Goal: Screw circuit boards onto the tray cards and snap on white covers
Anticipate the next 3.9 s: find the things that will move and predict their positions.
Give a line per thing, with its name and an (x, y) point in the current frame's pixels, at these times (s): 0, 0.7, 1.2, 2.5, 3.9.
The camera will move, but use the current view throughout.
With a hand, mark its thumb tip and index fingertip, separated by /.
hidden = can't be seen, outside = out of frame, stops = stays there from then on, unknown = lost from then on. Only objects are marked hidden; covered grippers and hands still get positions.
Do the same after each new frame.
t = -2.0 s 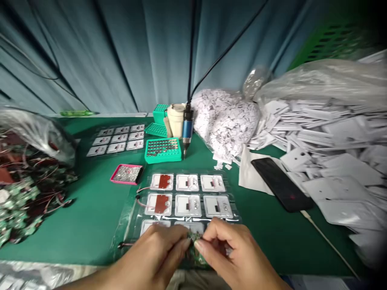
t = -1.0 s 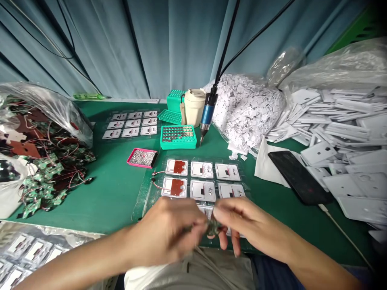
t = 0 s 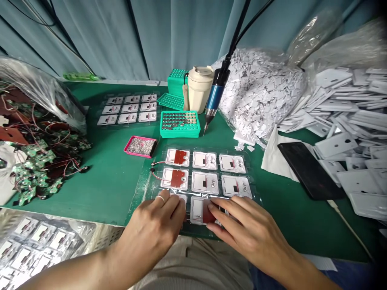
brown-backed circuit board with wires: hidden hidden hidden (221, 226) (205, 181)
left hand: (175, 214)/(181, 212) (177, 197)/(184, 189) (190, 214)/(197, 213) (220, 212)/(204, 225) (196, 184)/(194, 190)
right hand: (214, 219)/(211, 211) (213, 215)/(207, 210) (214, 217)/(207, 209) (230, 215)/(239, 231) (212, 186)/(208, 181)

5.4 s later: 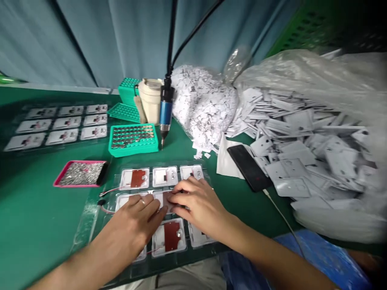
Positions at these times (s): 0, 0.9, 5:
left hand: (151, 216)/(166, 212) (159, 217)/(167, 210) (164, 259)/(166, 218)
right hand: (171, 208)/(169, 203) (173, 206)/(171, 204) (165, 280)/(176, 257)

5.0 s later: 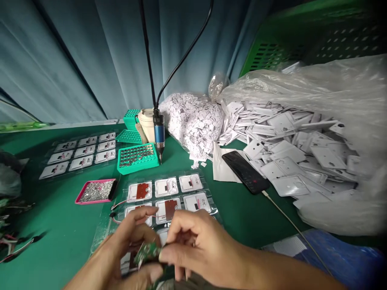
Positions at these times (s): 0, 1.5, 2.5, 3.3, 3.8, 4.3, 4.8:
brown-backed circuit board with wires: (149, 255) (173, 202) (167, 184) stops
left hand: (161, 247)/(164, 219) (155, 207)/(162, 202) (158, 195)/(164, 197) (160, 189)/(163, 190) (162, 193)/(164, 196) (160, 196)/(165, 194) (156, 187)/(163, 171)
right hand: (160, 259)/(172, 247) (175, 208)/(173, 202) (172, 186)/(167, 184) (172, 189)/(168, 187) (173, 189)/(167, 187) (172, 189)/(167, 188) (173, 185)/(167, 186)

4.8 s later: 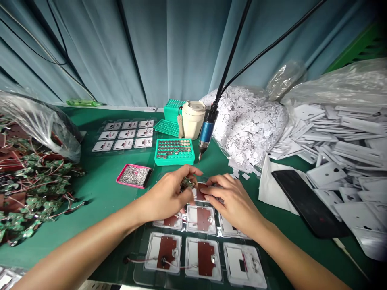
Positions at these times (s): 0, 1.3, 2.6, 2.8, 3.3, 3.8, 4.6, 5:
brown-backed circuit board with wires: (188, 184) (239, 200) (232, 194) stops
left hand: (194, 192)/(203, 176) (219, 196)/(218, 200) (216, 196)/(225, 199) (215, 199)/(226, 201) (215, 200)/(225, 200) (222, 203)/(234, 200) (226, 224)/(228, 219) (254, 283)/(241, 289)
right hand: (209, 193)/(201, 191) (244, 206)/(238, 200) (237, 199)/(232, 196) (236, 199)/(232, 198) (235, 197)/(230, 196) (241, 198)/(233, 194) (247, 221)/(248, 230) (263, 283)/outside

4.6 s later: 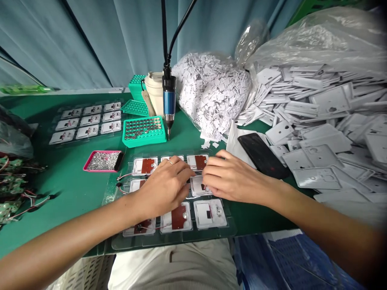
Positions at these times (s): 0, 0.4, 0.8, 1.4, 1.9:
left hand: (192, 185)/(196, 182) (211, 222)/(202, 229) (200, 192)/(198, 189) (199, 191)/(197, 190) (199, 187)/(199, 188)
right hand: (210, 179)/(212, 187) (219, 220)/(221, 229) (215, 180)/(217, 185) (210, 183)/(212, 189) (210, 184)/(212, 189)

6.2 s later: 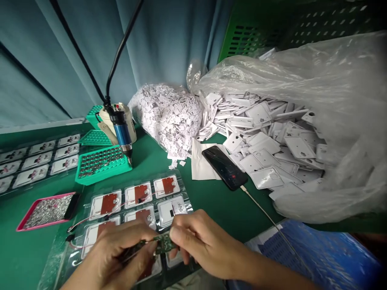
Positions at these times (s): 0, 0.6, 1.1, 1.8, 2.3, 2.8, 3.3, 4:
brown-backed circuit board with wires: (163, 242) (175, 220) (172, 209) stops
left hand: (159, 246)/(164, 250) (153, 231)/(160, 230) unknown
right hand: (168, 232)/(184, 251) (182, 227)/(177, 218) (178, 214)/(175, 208) (179, 212)/(178, 210) (179, 213)/(176, 209) (181, 212)/(177, 211) (182, 211)/(181, 211) (182, 215)/(178, 215)

